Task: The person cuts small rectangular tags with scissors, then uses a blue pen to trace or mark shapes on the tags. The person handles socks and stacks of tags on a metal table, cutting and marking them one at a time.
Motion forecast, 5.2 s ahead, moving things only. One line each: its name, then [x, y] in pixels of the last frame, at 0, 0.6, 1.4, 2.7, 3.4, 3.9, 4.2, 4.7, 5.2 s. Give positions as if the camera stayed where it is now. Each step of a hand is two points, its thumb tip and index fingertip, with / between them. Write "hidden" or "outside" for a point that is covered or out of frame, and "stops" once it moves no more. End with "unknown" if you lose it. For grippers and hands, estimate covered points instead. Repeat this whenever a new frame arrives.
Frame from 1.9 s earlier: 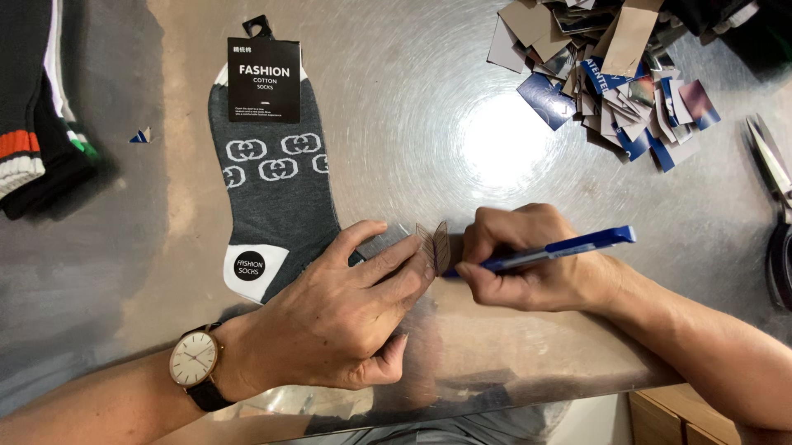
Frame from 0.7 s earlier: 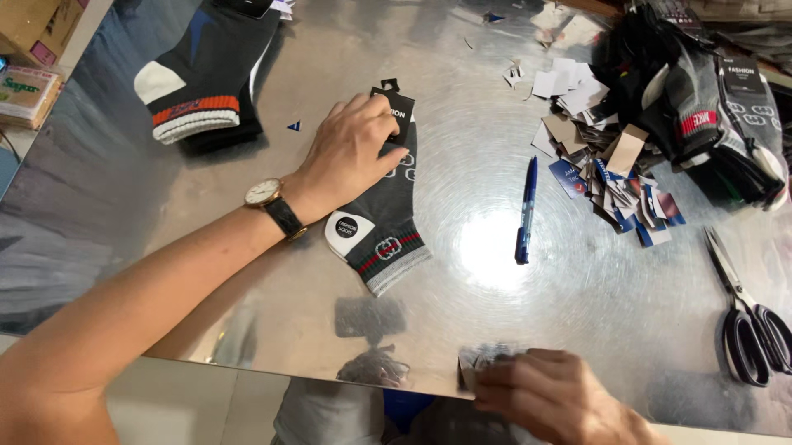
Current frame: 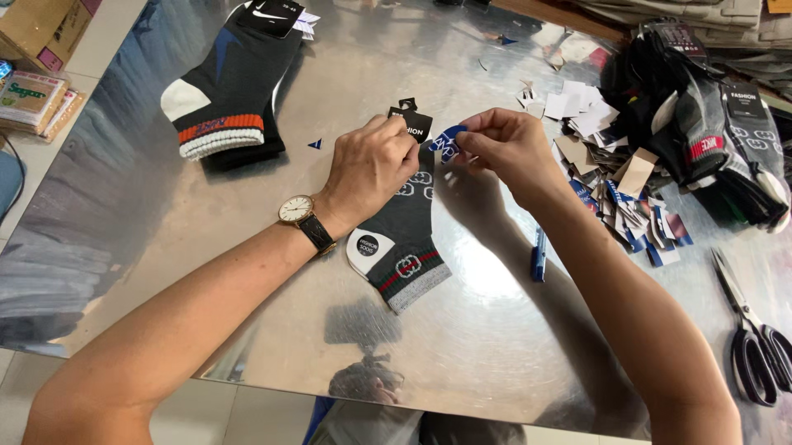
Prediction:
grey patterned sock pair with black label: [402, 213] [402, 213] [402, 213] [408, 208] [331, 76] [267, 82] stops
blue cut-out tag with white lettering: [447, 143] [434, 137] [439, 148] [440, 139] outside [327, 39] stops
left hand: [413, 149]/[404, 155] [418, 148]/[405, 156] [418, 148]/[407, 157] [425, 166]/[418, 156] [319, 164]/[320, 155] [257, 122]/[194, 80] [357, 229]/[340, 221] [353, 201]/[338, 201] [344, 200]/[331, 202]
right hand: [461, 135]/[460, 128] [451, 131]/[453, 129] [444, 134]/[442, 107] [437, 109]/[439, 111] outside [373, 24]/[381, 21] [415, 184]/[404, 155] [535, 181]/[548, 161] [629, 175]/[652, 190]

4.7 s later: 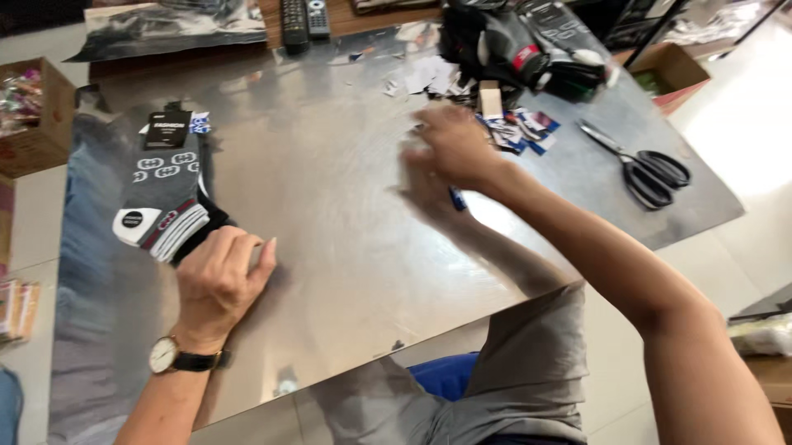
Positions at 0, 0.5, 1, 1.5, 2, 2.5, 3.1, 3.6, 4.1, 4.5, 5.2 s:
small dark glossy cardboard tag: [491, 100] [494, 102] [501, 101] [454, 177] [401, 187] [389, 191] [391, 187] [396, 193] [401, 202] [403, 204] [411, 210]
left hand: [269, 241]/[256, 247] [264, 244]/[252, 251] [267, 260]/[254, 263] [447, 196]/[440, 184] [392, 196]/[391, 189] [389, 197]/[386, 180] [394, 199]/[396, 182] [395, 203]/[398, 197] [395, 209]/[401, 213] [402, 214]/[404, 218] [406, 212]/[412, 214]
right hand: [415, 153]/[419, 133] [487, 113]/[509, 115] [511, 102]/[507, 95] [463, 179]/[461, 181] [468, 181]/[465, 157] [408, 202]/[400, 188] [411, 198]/[401, 183] [409, 200]/[401, 195] [410, 199]/[405, 203] [413, 206]/[408, 207] [437, 186]/[423, 179]

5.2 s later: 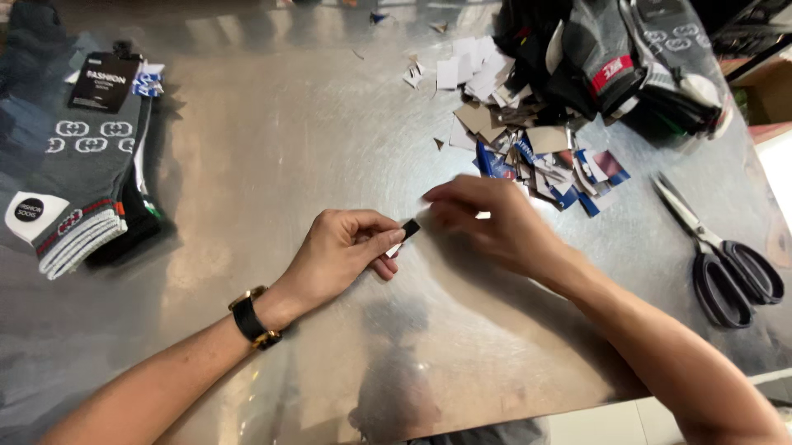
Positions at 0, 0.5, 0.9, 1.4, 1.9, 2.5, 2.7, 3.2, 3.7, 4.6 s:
small dark glossy cardboard tag: [405, 235] [338, 206] [292, 204] [290, 87] [302, 72] [309, 87] [316, 89] [323, 106] [322, 108] [437, 157]
dark-handled scissors: [705, 237] [701, 243] [710, 234] [548, 132] [396, 132] [395, 132] [398, 132] [407, 139] [413, 150] [497, 93]
left hand: [399, 236]/[408, 236] [368, 206]/[377, 198] [347, 185]/[352, 178] [342, 68]/[351, 56] [360, 76]/[371, 60] [364, 89]/[375, 78] [364, 90]/[374, 79] [358, 91]/[366, 81] [352, 96]/[364, 87] [422, 165]/[430, 136]
right hand: [445, 210]/[431, 196] [705, 277]/[730, 251] [725, 294]/[755, 264] [567, 153]/[504, 168] [390, 190]/[369, 148] [385, 186]/[380, 164] [392, 187]/[384, 167] [406, 188]/[398, 182] [414, 192]/[407, 190] [442, 144]/[458, 103]

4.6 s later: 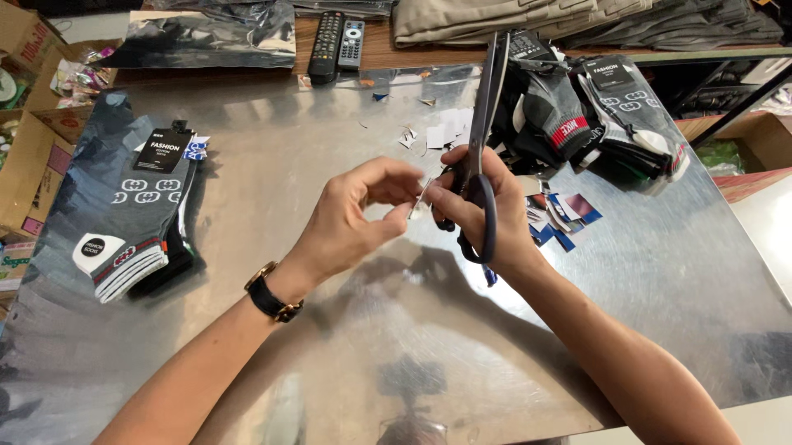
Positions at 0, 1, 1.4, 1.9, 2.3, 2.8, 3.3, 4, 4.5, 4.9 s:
small dark glossy cardboard tag: [420, 198] [370, 162] [372, 163] [373, 176] [417, 211] [417, 211] [437, 184] hidden hidden hidden
dark-handled scissors: [476, 155] [410, 201] [412, 202] [439, 201] [454, 187] [521, 146] [507, 150] [440, 207] [442, 203] [445, 202]
left hand: [416, 211]/[421, 187] [384, 167]/[387, 157] [385, 168]/[388, 158] [375, 169]/[391, 163] [389, 191]/[394, 190] [413, 200]/[420, 179] [424, 188]/[422, 185] [397, 165]/[401, 163] [400, 165]/[406, 163] [400, 163]/[408, 162]
right hand: [433, 194]/[445, 163] [404, 233]/[397, 225] [402, 233]/[406, 230] [449, 226]/[420, 224] [457, 206]/[432, 211] [521, 159]/[489, 161] [501, 169]/[477, 170] [439, 248]/[426, 232] [442, 243]/[431, 236] [445, 232]/[443, 243]

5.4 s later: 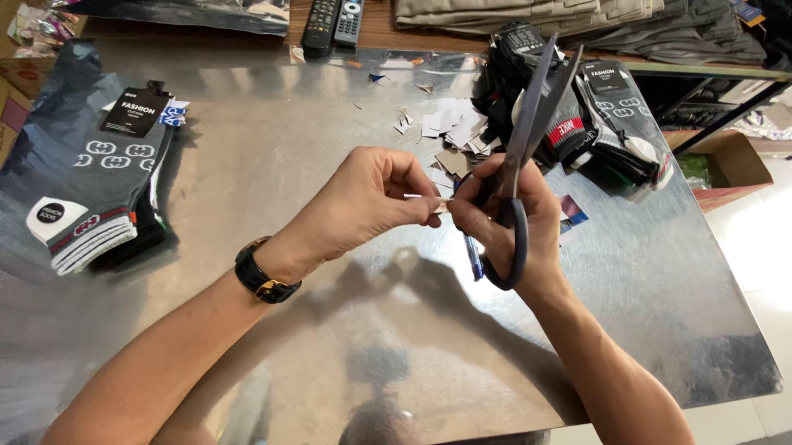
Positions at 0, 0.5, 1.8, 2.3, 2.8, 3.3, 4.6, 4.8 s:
small dark glossy cardboard tag: [433, 204] [486, 180] [570, 176] hidden hidden hidden hidden hidden
dark-handled scissors: [514, 161] [535, 152] [464, 177] [451, 203] [429, 208] [431, 208] [441, 206] [442, 206]
left hand: [434, 202]/[432, 202] [451, 197]/[457, 196] [410, 196]/[414, 191] [405, 166]/[409, 162] [402, 166]/[407, 165] [399, 168]/[407, 162] [394, 168]/[404, 165] [395, 169]/[404, 167]
right hand: [454, 207]/[478, 174] [473, 189]/[495, 164] [440, 205]/[449, 176] [460, 240]/[422, 223] [425, 248]/[406, 228] [432, 245]/[413, 237] [443, 254]/[443, 241] [445, 256]/[444, 242]

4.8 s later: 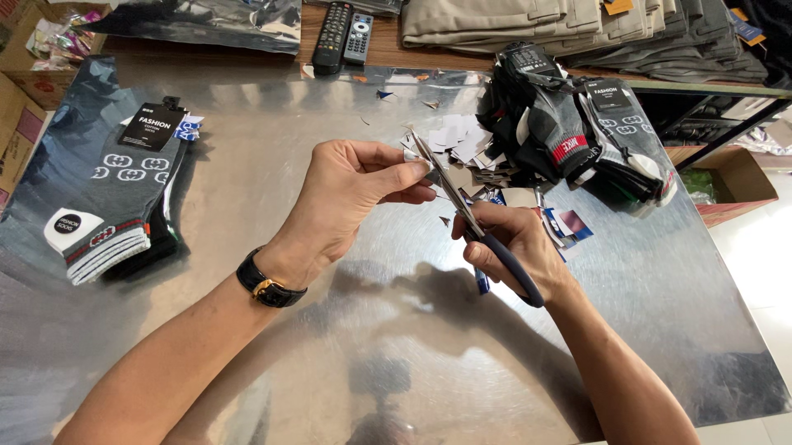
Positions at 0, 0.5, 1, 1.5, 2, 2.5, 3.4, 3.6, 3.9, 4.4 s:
small dark glossy cardboard tag: [418, 163] [431, 170] [429, 165] [433, 178] [432, 176] [435, 166] [421, 183] [419, 186] [410, 176] [390, 152]
dark-handled scissors: [460, 205] [498, 185] [459, 207] [451, 207] [451, 207] [454, 208] [450, 217] [448, 219] [451, 220] [454, 225]
left hand: [417, 167]/[425, 166] [430, 177]/[439, 181] [423, 173]/[429, 160] [431, 180]/[435, 176] [427, 179]/[432, 175] [422, 172]/[432, 158] [411, 176]/[385, 171] [409, 176]/[383, 170] [401, 170]/[374, 160] [383, 149]/[360, 141]
right hand: [464, 253]/[460, 241] [498, 221]/[466, 203] [470, 243]/[440, 233] [452, 244]/[433, 233] [451, 237]/[442, 242] [467, 239]/[434, 239] [467, 253]/[439, 251] [471, 254]/[440, 253] [476, 261]/[442, 253] [475, 267]/[437, 246]

